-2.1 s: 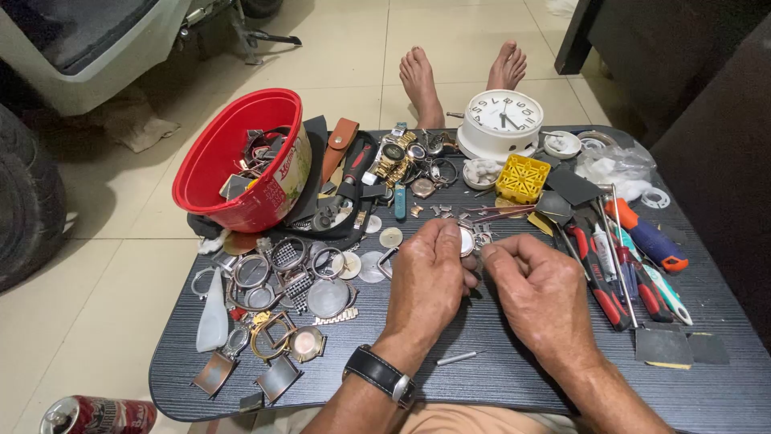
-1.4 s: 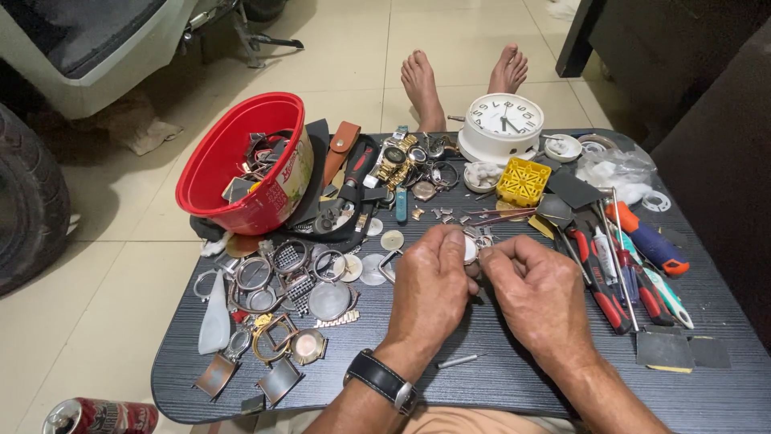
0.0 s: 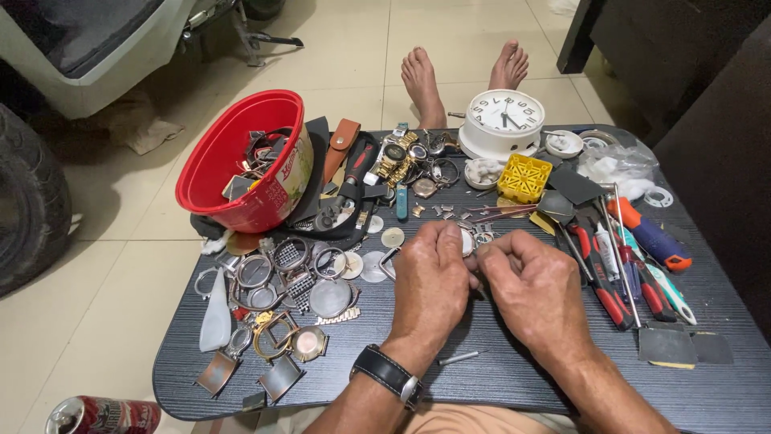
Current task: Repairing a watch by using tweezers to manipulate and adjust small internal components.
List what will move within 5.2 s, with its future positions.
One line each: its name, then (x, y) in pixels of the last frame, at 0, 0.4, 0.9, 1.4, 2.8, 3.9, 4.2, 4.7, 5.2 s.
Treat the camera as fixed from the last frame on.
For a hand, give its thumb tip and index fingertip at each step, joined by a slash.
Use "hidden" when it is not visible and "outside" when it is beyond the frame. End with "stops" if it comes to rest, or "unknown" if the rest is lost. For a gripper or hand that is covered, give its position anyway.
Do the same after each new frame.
left hand: (456, 233)/(464, 238) (450, 231)/(463, 238) (453, 230)/(463, 237) (454, 232)/(464, 236) (440, 223)/(450, 225) (451, 227)/(461, 232) stops

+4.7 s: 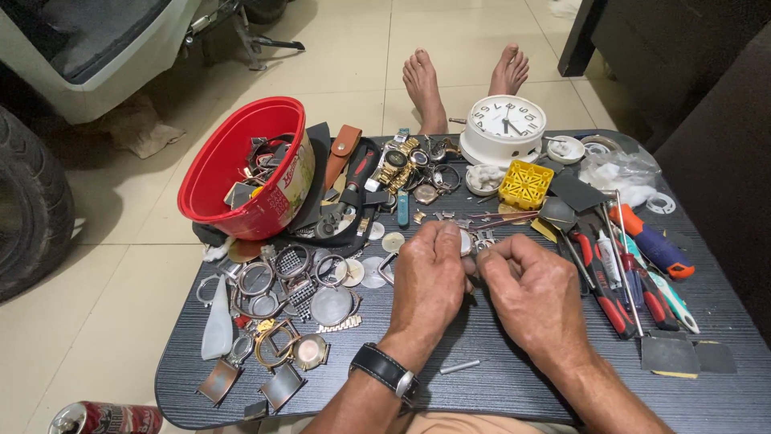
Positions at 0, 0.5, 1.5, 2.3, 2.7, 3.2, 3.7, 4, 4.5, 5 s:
left hand: (453, 232)/(467, 240) (453, 231)/(465, 237) (448, 228)/(451, 234) (449, 228)/(456, 239) (447, 229)/(460, 239) (446, 233)/(466, 240) (451, 232)/(469, 239) (465, 236)/(473, 237) (459, 237)/(462, 229) (451, 235)/(463, 235)

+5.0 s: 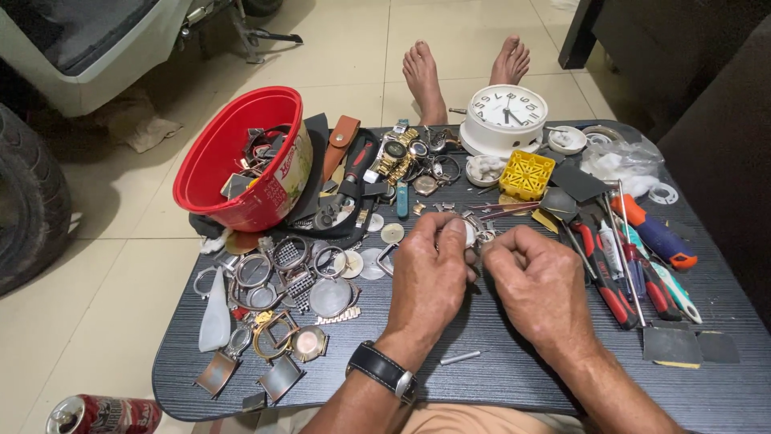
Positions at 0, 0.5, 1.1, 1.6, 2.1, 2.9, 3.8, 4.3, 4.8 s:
left hand: (452, 226)/(464, 227) (452, 224)/(462, 225) (463, 229)/(463, 228) (464, 229)/(463, 219) (463, 222)/(467, 226) (454, 217)/(455, 214) (450, 215)/(456, 217) (457, 217)/(459, 217) (462, 218)/(458, 211)
right hand: (494, 256)/(483, 258) (489, 258)/(482, 262) (494, 254)/(490, 266) (494, 252)/(490, 265) (492, 245)/(488, 259) stops

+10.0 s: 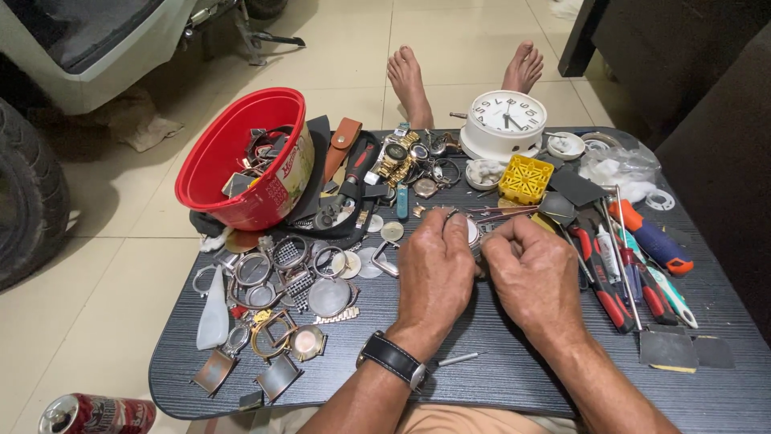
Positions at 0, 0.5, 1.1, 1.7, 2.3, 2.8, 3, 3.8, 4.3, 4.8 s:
left hand: (449, 215)/(461, 218) (449, 217)/(456, 215) (465, 229)/(456, 213) (456, 224)/(463, 210) (455, 230)/(429, 194) (452, 223)/(442, 200) (453, 223)/(439, 186) (451, 220)/(447, 206) (450, 221)/(453, 207) (452, 221)/(459, 209)

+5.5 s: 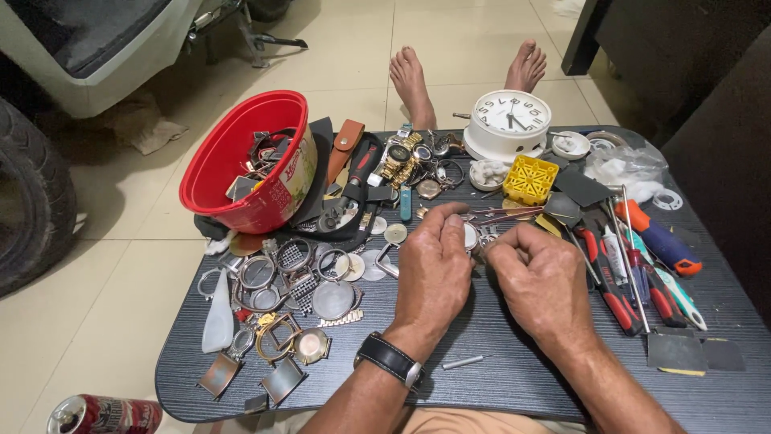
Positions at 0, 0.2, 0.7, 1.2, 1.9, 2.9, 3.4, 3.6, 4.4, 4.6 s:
left hand: (450, 221)/(468, 208) (453, 222)/(471, 210) (457, 222)/(476, 212) (448, 220)/(464, 210) (451, 221)/(463, 209) (457, 223)/(483, 216) (458, 220)/(477, 213) (455, 219)/(473, 212) stops

